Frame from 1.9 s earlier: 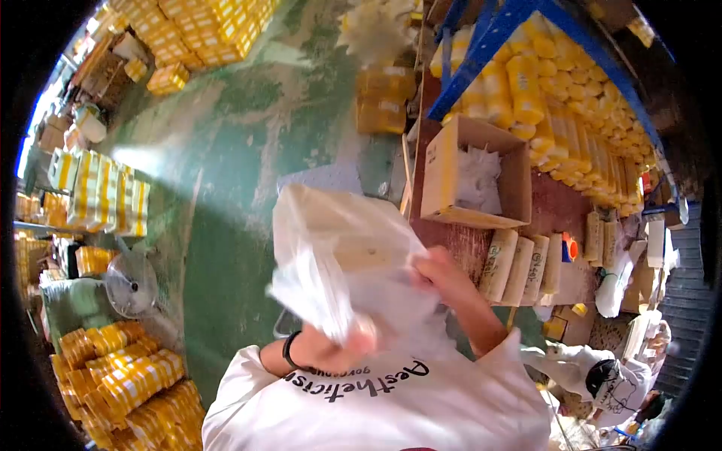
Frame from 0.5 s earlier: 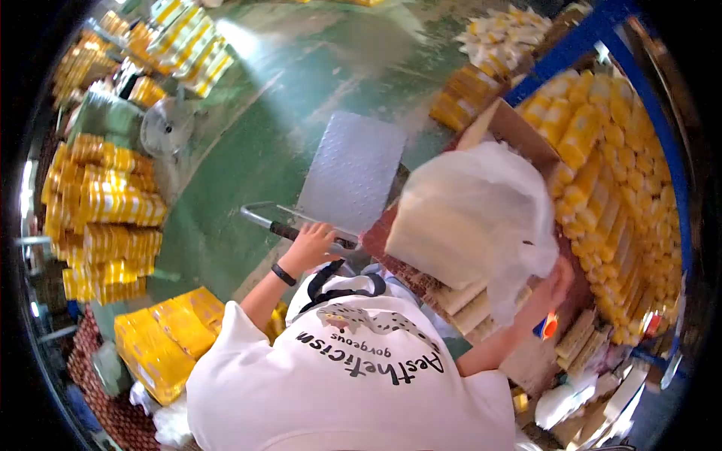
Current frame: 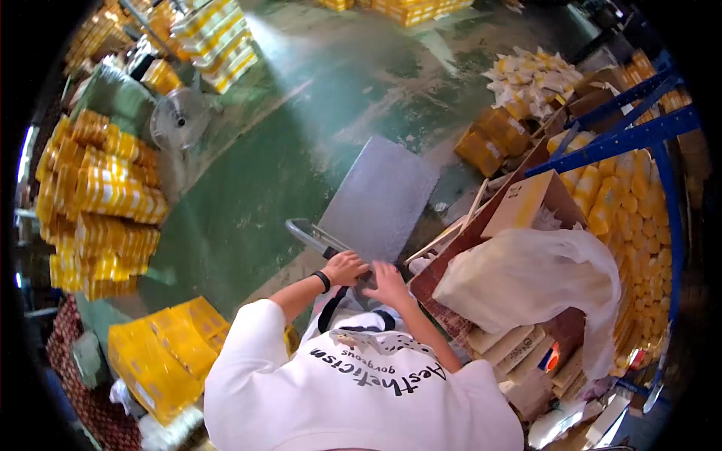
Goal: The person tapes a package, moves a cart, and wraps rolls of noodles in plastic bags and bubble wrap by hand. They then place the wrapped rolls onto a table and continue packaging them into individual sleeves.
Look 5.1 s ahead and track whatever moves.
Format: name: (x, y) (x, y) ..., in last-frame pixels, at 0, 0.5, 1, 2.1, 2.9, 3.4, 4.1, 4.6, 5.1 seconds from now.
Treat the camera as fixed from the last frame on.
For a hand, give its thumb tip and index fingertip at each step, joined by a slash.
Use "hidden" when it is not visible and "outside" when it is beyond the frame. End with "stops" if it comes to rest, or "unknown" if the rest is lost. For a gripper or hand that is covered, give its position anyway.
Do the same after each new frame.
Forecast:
large plastic bag of noodle rolls: (513, 280) (513, 280) (513, 280) (475, 327) (486, 297) (495, 311) (479, 300) stops
grey platform cart: (376, 203) (415, 177) (432, 181) (501, 278) stops
beige noodle roll: (493, 330) (493, 330) (493, 330) (493, 330) (493, 330) (493, 330) (493, 330) (550, 285) (554, 281)
beige noodle roll: (487, 337) (487, 337) (487, 337) (487, 337) (487, 337) (487, 337) (509, 331) (544, 299) (557, 292)
beige noodle roll with green lettering: (510, 348) (510, 348) (510, 348) (510, 348) (510, 348) (510, 348) (525, 346) (546, 322) (544, 316)
beige noodle roll with green lettering: (530, 360) (530, 360) (530, 360) (530, 360) (530, 360) (536, 365) (554, 363) (554, 363) (540, 360)
left hand: (358, 276)/(364, 268) (393, 235)/(396, 221) (402, 219)/(406, 216) (475, 363)/(469, 366) (513, 357)/(516, 354) (506, 369)/(513, 361) (517, 350)/(511, 344) (547, 319)/(542, 316) (542, 333)/(541, 335)
right hand: (373, 284)/(379, 267) (395, 242)/(408, 237) (415, 244)/(423, 234) (474, 379)/(476, 369) (531, 301)/(534, 292) (532, 377)/(545, 376) (517, 378)/(527, 364) (536, 345)/(546, 330) (530, 377)/(523, 376)

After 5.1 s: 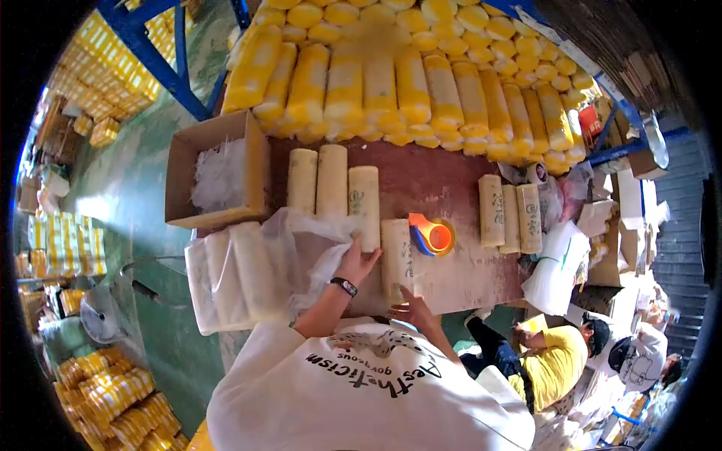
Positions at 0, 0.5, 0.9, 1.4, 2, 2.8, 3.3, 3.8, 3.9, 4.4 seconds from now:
beige noodle roll with green lettering: (363, 207) (379, 172) stops
beige noodle roll with green lettering: (397, 259) (398, 188) (409, 179) (489, 205) stops
bubble wrap bundle tied with green string: (556, 267) (556, 267) (556, 267) (559, 266) (573, 238) (394, 230) (398, 231) (399, 227) (400, 228) (408, 237)
left hand: (357, 235)/(366, 235) (369, 255)/(375, 257) (398, 213)/(402, 213) (409, 280)/(409, 276) (528, 299)/(524, 249) (376, 269)/(358, 247) (416, 288)/(411, 258) (402, 280)/(400, 251) (398, 279)/(398, 250) (384, 279)/(395, 259)
right hand: (402, 288)/(405, 288) (396, 254)/(398, 243) (457, 288)/(453, 284) (540, 283)/(558, 273) (587, 305)/(602, 293) (420, 281)/(436, 263) (418, 270)/(415, 263) (414, 273)/(412, 261) (415, 274)/(412, 264) (411, 278)/(425, 260)

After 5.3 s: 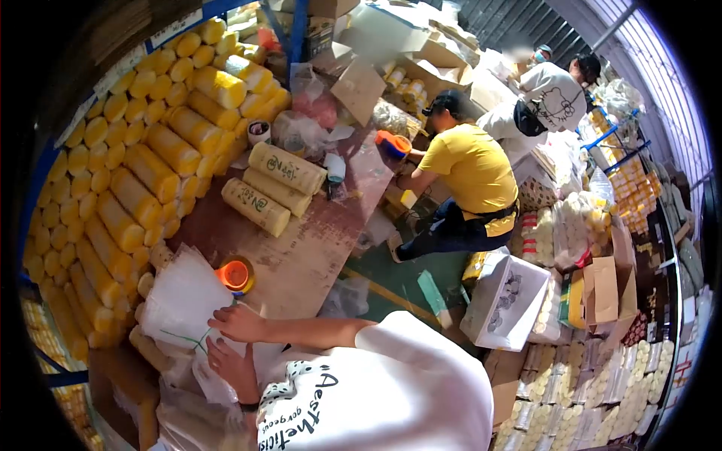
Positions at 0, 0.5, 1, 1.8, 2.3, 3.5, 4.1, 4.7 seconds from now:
bubble wrap bundle tied with green string: (197, 321) (199, 320) (200, 312) (227, 284) (231, 281) (273, 213) (352, 137) (348, 139)
loose stack of bubble wrap sleeves: hidden hidden hidden (142, 377) (164, 390) (205, 345) (176, 329) (156, 349)
left hand: (236, 350)/(215, 337) (229, 348)/(212, 332) (230, 347)/(221, 328) (179, 431)/(155, 430) (187, 421)/(165, 422) (214, 367)/(192, 375) (214, 349)/(189, 352) (212, 379)/(195, 376)
right hand: (224, 329)/(216, 320) (216, 332)/(213, 320) (214, 312)/(205, 307) (219, 249)/(219, 227) (252, 256)/(250, 242) (315, 181)/(311, 172) (375, 133)/(377, 135) (238, 295)/(232, 284)

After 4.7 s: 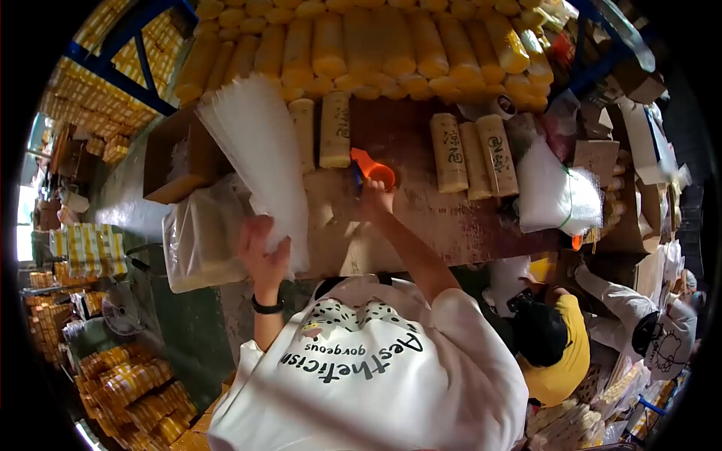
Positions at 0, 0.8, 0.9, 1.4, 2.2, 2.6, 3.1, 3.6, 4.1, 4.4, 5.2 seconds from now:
beige noodle roll with green lettering: (335, 130) (335, 130) (335, 130) (335, 130) (335, 130) (335, 130) (335, 130) (335, 130) (333, 128) (338, 129) (379, 249)
orange and blue tape dispenser: (373, 174) (412, 156) stops
loose stack of bubble wrap sleeves: (262, 163) (374, 212) (371, 211) (381, 218) stops
single clear bubble wrap sleeve: hidden hidden hidden hidden hidden (411, 260) (407, 264) (319, 232) (280, 202) (289, 200) (321, 160)
left hand: (282, 237)/(273, 221) (350, 243)/(355, 234) (349, 240)/(354, 234) (380, 219)/(382, 216) (388, 232)/(370, 237) (389, 274)/(375, 279) (369, 286)/(369, 284) (287, 265)/(283, 259) (275, 212)/(275, 205) (286, 207)/(283, 202) (343, 181)/(345, 175)
right hand: (366, 196)/(372, 184) (434, 222)/(438, 217) (430, 225)/(436, 220) (387, 229)/(386, 225) (390, 269)/(401, 262) (368, 289)/(375, 282) (393, 301)/(392, 305) (343, 245)/(335, 248) (312, 150)/(344, 132) (320, 145)/(335, 143) (393, 255)/(377, 242)

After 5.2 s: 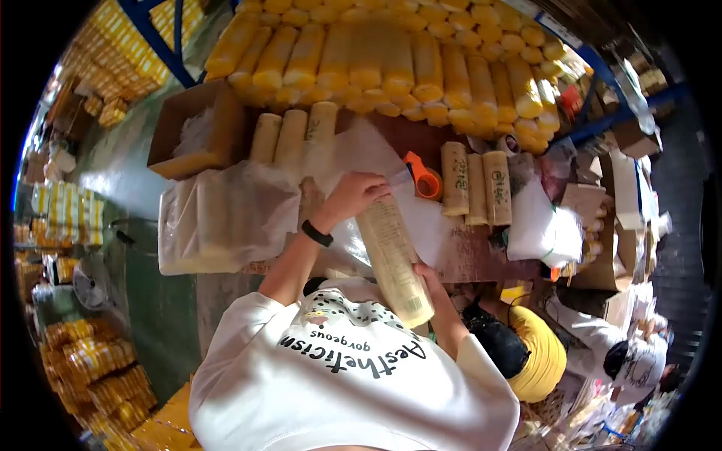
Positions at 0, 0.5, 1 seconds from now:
beige noodle roll with green lettering: (393, 257) (371, 261) (349, 257)
single clear bubble wrap sleeve: (363, 167) (385, 195) (384, 199)
left hand: (382, 190)/(383, 185) (369, 249)/(360, 211) (341, 250)/(353, 246)
right hand: (417, 263)/(397, 250) (388, 267)/(399, 245) (395, 282)/(399, 275)

